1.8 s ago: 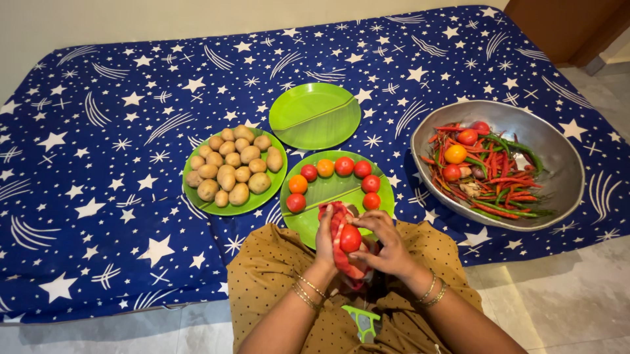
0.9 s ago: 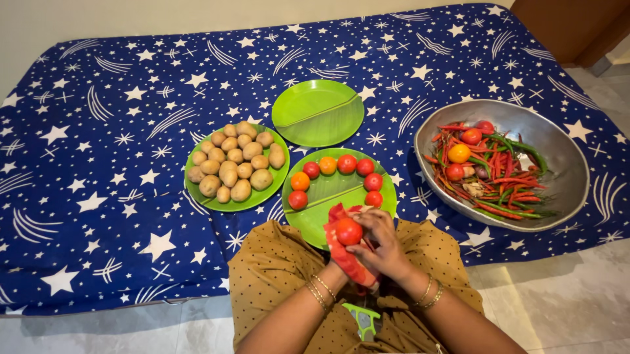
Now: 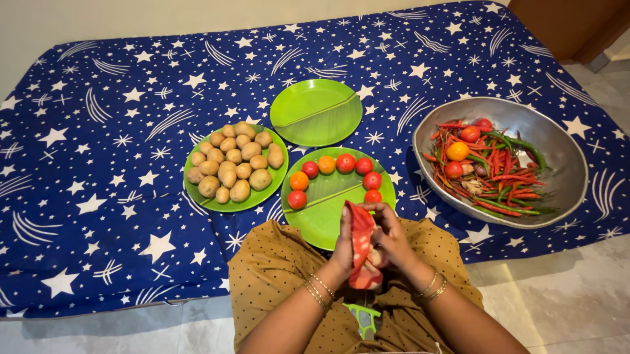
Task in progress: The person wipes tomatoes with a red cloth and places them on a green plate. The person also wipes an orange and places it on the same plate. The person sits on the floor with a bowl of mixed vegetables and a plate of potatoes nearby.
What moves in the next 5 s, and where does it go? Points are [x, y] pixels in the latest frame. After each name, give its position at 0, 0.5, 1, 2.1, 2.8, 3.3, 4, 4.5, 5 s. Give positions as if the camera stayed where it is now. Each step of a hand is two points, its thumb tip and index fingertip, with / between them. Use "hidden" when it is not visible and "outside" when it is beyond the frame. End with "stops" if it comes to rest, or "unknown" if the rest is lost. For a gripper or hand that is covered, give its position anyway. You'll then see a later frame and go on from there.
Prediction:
red patterned cloth: [361, 248] [365, 242] [357, 239] [336, 234] [336, 230] [341, 232] stops
steel bowl of mixed vegetables: [500, 162] [500, 162] [500, 162] [500, 162] [500, 162] [500, 162] [500, 162] [492, 155] [482, 171]
left hand: [343, 209]/[371, 209] [359, 213]/[369, 214] [337, 206]/[362, 209] [314, 197]/[321, 190] [316, 195]/[324, 186] [323, 198]/[333, 191] [327, 198]/[337, 192] stops
right hand: [370, 233]/[365, 208] [367, 223]/[373, 202] [364, 235]/[363, 206] [369, 228]/[379, 206] [379, 205]/[404, 174] [422, 170]/[448, 159] [437, 181]/[459, 172] [434, 194]/[455, 183] [455, 225]/[458, 221]

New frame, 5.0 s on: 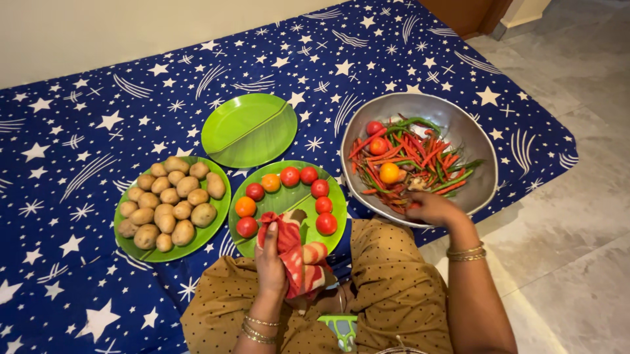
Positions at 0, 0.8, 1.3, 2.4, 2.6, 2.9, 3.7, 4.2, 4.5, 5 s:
red patterned cloth: [297, 256] [304, 259] [304, 273] [307, 271] [306, 269] [309, 269] [307, 268] [309, 268] [310, 267] [323, 254]
red tomato: hidden [355, 188] [301, 232] [305, 229] [305, 229] [306, 231] [307, 231] [309, 232] [306, 227] [314, 222]
left hand: [272, 226]/[284, 215] [285, 229]/[295, 220] [297, 239]/[305, 226] [301, 233]/[300, 235] [303, 235]/[299, 239] [304, 236]/[298, 240] [308, 239]/[298, 232] [310, 240]/[301, 235] [300, 233]/[294, 236] [315, 248]/[309, 237]
right hand: [408, 215]/[410, 210] [354, 200]/[349, 172] [306, 247]/[300, 213] [307, 238]/[299, 215] [311, 231]/[303, 210] [321, 222]/[305, 212] [315, 238]/[302, 214] [324, 227]/[304, 214] [310, 237]/[306, 211] [311, 224]/[311, 205]

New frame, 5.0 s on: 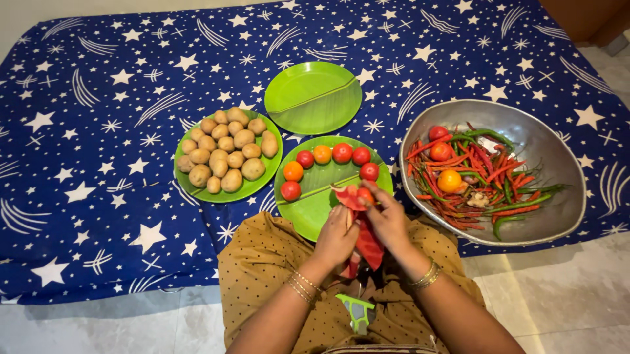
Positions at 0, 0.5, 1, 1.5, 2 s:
red patterned cloth: [362, 231] [348, 238] stops
red tomato: [363, 198] [345, 202] [353, 196] [359, 190] [355, 196]
left hand: [357, 223]/[353, 212] [352, 217]/[341, 186] [358, 221]/[351, 195] [355, 220]/[352, 197] [348, 208]/[351, 202]
right hand: [359, 200]/[363, 181] [350, 214]/[348, 188] [355, 209]/[356, 187] [355, 201]/[367, 179] [354, 208]/[361, 186]

